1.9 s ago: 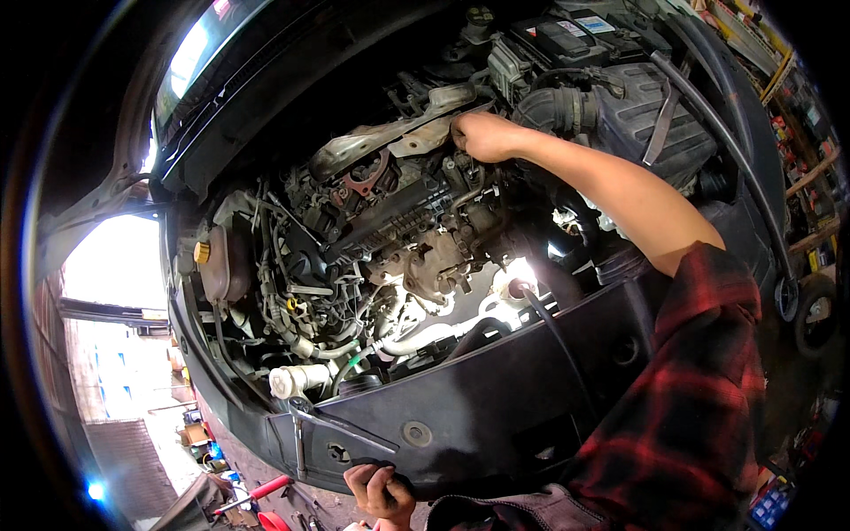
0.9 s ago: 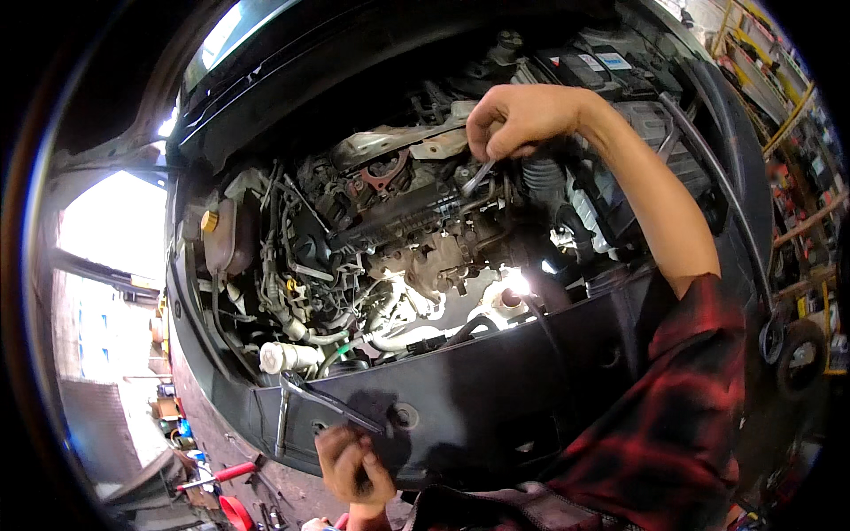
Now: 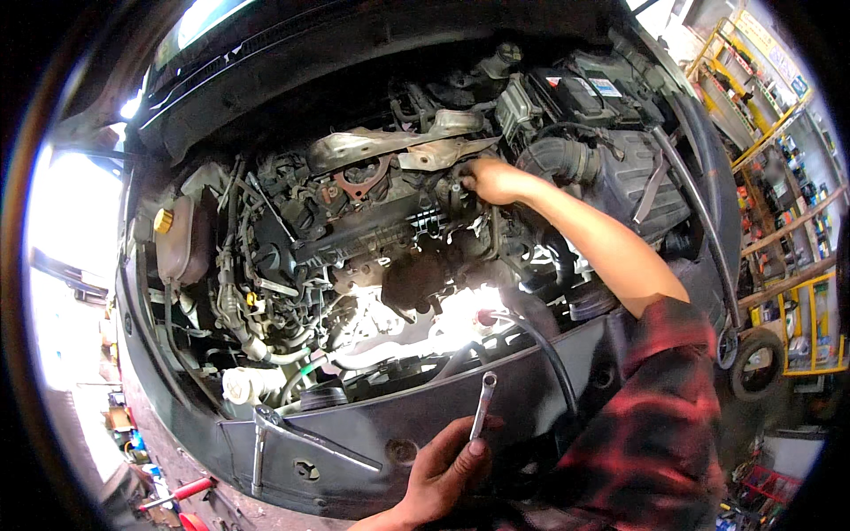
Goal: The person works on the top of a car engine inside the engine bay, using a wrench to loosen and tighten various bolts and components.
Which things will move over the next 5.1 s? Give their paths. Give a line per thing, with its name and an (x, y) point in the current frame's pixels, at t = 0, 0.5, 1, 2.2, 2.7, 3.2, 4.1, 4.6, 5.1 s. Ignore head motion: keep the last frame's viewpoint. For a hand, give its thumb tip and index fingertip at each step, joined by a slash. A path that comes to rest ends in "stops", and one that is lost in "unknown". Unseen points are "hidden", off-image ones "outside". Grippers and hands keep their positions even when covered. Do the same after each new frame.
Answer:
silver offset ring wrench: (482, 409) (527, 405) (521, 410) (514, 432) (509, 440) (433, 431) (447, 437) stops
left hand: (481, 445)/(490, 423) (521, 439)/(534, 423) (510, 437)/(521, 420) (504, 461)/(522, 443) (499, 465)/(514, 455) (438, 449)/(448, 440) (443, 457)/(458, 447) stops
right hand: (464, 182)/(470, 174) (457, 184)/(459, 189) (461, 183)/(463, 189) (463, 181)/(467, 179) (464, 177)/(470, 183) (460, 182)/(464, 184) (466, 178)/(469, 175) stops

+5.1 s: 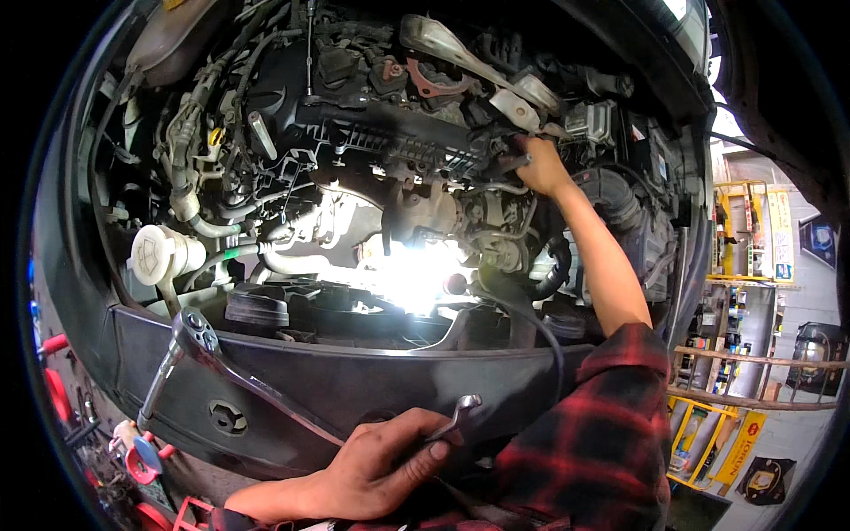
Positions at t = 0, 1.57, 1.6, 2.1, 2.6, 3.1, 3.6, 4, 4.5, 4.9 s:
silver offset ring wrench: (448, 427) (451, 431) (450, 431) (446, 428) (448, 427) (455, 435) (455, 432) (437, 424) (531, 276) (574, 189)
left hand: (447, 448)/(450, 437) (444, 454)/(449, 441) (444, 453)/(448, 441) (442, 453)/(446, 440) (443, 450)/(449, 440) (451, 456)/(455, 443) (452, 457)/(455, 442) (437, 451)/(440, 438) (480, 475)/(423, 434) (587, 171)/(580, 170)
right hand: (509, 160)/(513, 145) (510, 147)/(508, 140) (510, 145)/(508, 138) (513, 149)/(512, 143) (513, 148)/(512, 135) (534, 156)/(522, 140) (516, 139)/(517, 139) (529, 159)/(530, 155) (578, 212)/(578, 219) (602, 203)/(599, 204)

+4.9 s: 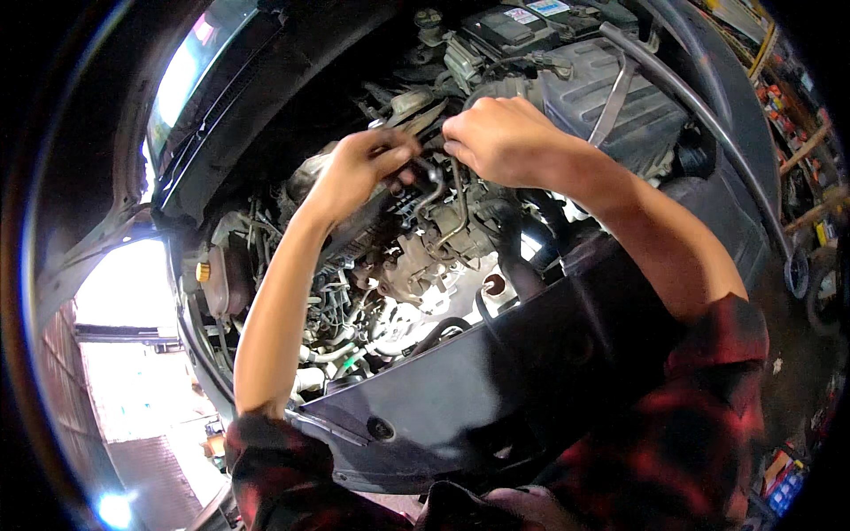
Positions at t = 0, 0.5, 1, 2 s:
silver offset ring wrench: (425, 166) (423, 134) (406, 133) (416, 111)
tarnished metal heat shield: (414, 125) (414, 125) (408, 131) (395, 142)
left hand: (409, 150)/(415, 149) (438, 149)/(426, 145) (422, 157)/(418, 147) (358, 179)/(378, 150)
right hand: (451, 147)/(465, 143) (448, 150)/(461, 137) (398, 149)/(392, 133) (412, 118)/(420, 112)

